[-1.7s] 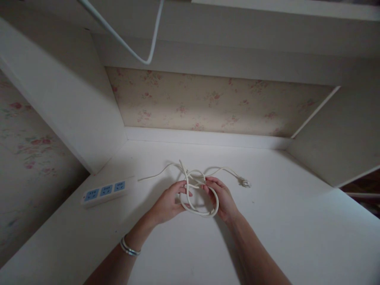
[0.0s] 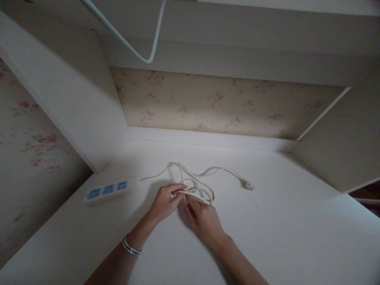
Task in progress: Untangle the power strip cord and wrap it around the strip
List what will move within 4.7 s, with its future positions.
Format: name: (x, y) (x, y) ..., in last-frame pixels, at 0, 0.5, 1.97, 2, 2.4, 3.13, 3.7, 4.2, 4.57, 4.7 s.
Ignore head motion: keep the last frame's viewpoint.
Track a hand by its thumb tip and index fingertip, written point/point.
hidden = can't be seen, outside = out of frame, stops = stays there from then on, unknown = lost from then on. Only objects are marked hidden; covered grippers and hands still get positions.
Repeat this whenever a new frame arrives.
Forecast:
white power cord with plug: (195, 188) (190, 192) (204, 195) (204, 195) (197, 188) (194, 190) (195, 188) (192, 189) (189, 185) (187, 185)
left hand: (183, 193)/(187, 187) (178, 186)/(179, 174) (196, 203)/(200, 206) (195, 202)/(200, 203) (186, 189)/(192, 190) (183, 184)/(188, 188) (184, 187)/(186, 180) (172, 177)/(176, 178) (168, 184)/(173, 178) (165, 180)/(170, 176)
right hand: (187, 207)/(183, 196) (188, 240)/(189, 248) (198, 188)/(198, 186) (196, 190)/(196, 188) (184, 215)/(179, 206) (193, 249)/(173, 231) (189, 194)/(186, 197) (212, 215)/(200, 219) (257, 182)/(248, 176) (252, 177)/(248, 170)

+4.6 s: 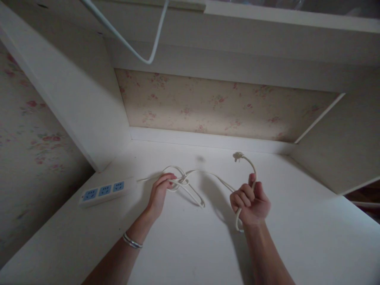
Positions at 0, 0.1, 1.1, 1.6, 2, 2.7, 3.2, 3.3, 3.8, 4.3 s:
white power cord with plug: (191, 185) (189, 185) (188, 188) (187, 187) (190, 186) (191, 194) (190, 196) (190, 196) (194, 192) (186, 184)
left hand: (170, 184)/(175, 178) (167, 180)/(172, 176) (172, 192)/(172, 179) (173, 189)/(171, 176) (179, 193)/(182, 183) (191, 195)/(194, 191) (184, 184)/(185, 184) (182, 183)/(180, 181) (191, 189)/(195, 191) (175, 177)/(177, 180)

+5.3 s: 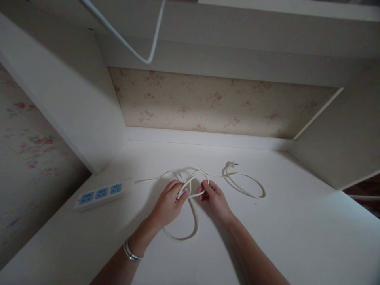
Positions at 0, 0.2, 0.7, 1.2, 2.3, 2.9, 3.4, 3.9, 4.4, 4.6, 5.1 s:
white power cord with plug: (192, 192) (193, 192) (196, 195) (200, 194) (192, 217) (197, 207) (195, 219) (195, 219) (193, 218) (193, 217) (191, 223)
left hand: (187, 192)/(189, 191) (188, 193)/(191, 193) (189, 206)/(187, 220) (190, 203)/(188, 215) (188, 197)/(192, 204) (165, 238)/(170, 246) (191, 207)/(194, 226) (187, 193)/(189, 200) (151, 176)/(152, 189) (162, 173)/(168, 182) (173, 186)/(175, 175)
right hand: (204, 181)/(199, 190) (206, 179)/(202, 189) (211, 177)/(206, 180) (219, 175)/(215, 175) (203, 180)/(200, 186) (224, 174)/(219, 178) (212, 178)/(210, 186) (208, 178)/(205, 182) (219, 176)/(216, 179) (219, 176)/(215, 179) (210, 178)/(203, 184)

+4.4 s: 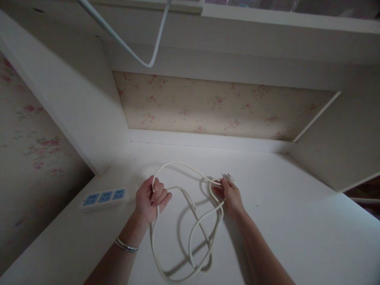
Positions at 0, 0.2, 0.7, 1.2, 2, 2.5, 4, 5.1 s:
white power cord with plug: (197, 219) (196, 219) (194, 224) (194, 224) (194, 224) (191, 224) (216, 199) (239, 194)
left hand: (155, 177)/(156, 190) (165, 174)/(171, 183) (176, 187)/(178, 176) (186, 193)/(188, 195) (177, 182)/(180, 186) (180, 184)/(183, 189) (187, 174)/(194, 163) (196, 207)/(199, 201)
right hand: (221, 177)/(217, 181) (221, 177)/(216, 181) (212, 180)/(206, 185) (210, 181)/(204, 186) (208, 183)/(204, 182) (205, 187)/(199, 195) (260, 128)/(247, 135) unknown

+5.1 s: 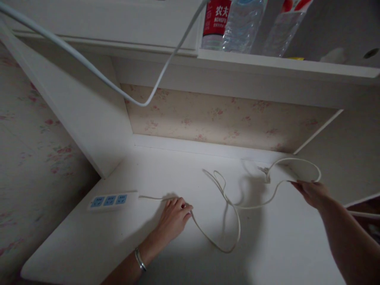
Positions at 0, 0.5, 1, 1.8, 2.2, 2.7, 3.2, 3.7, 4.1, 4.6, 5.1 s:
white power strip with blue sockets: (111, 201) (111, 202) (113, 203) (159, 202) (162, 204) (170, 231) (162, 201) (170, 224) (178, 258) (175, 224) (174, 201)
white power cord with plug: (232, 205) (231, 205) (230, 204) (232, 208) (232, 208) (215, 233) (224, 200) (219, 192) (200, 234) (201, 215) (189, 201)
left hand: (190, 216)/(193, 210) (134, 202)/(139, 192) (119, 211)/(123, 197) (166, 206)/(164, 193) (160, 209)/(169, 192) (164, 238)/(179, 216) (159, 205)/(170, 183) (167, 229)/(184, 210) (176, 270)/(192, 247) (177, 235)/(185, 210) (171, 204)/(178, 187)

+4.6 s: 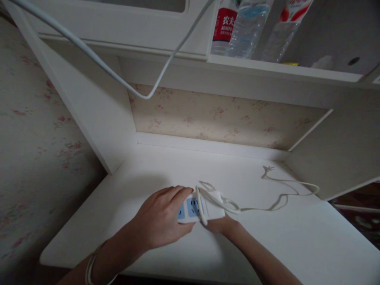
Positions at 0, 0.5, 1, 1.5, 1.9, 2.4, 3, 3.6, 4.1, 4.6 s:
white power strip with blue sockets: (187, 208) (182, 192) (191, 228) (181, 206) (177, 181) (195, 220) (182, 187) (187, 197) (195, 225) (180, 179)
white power cord with plug: (205, 207) (195, 193) (203, 224) (197, 201) (187, 181) (206, 217) (194, 183) (196, 193) (207, 221) (188, 174)
left hand: (189, 217)/(195, 196) (179, 194)/(185, 179) (188, 236)/(200, 216) (182, 212)/(188, 196) (178, 187)/(178, 179) (192, 226)/(198, 214) (185, 194)/(184, 183) (183, 203)/(188, 196) (191, 233)/(195, 217) (177, 185)/(177, 178)
right hand: (195, 211)/(198, 213) (211, 216)/(211, 223) (197, 181)/(201, 181) (196, 204)/(197, 204) (205, 211)/(207, 216) (198, 176)/(203, 177) (191, 216)/(191, 211) (196, 206)/(205, 206) (202, 177)/(206, 193) (201, 222)/(207, 234)

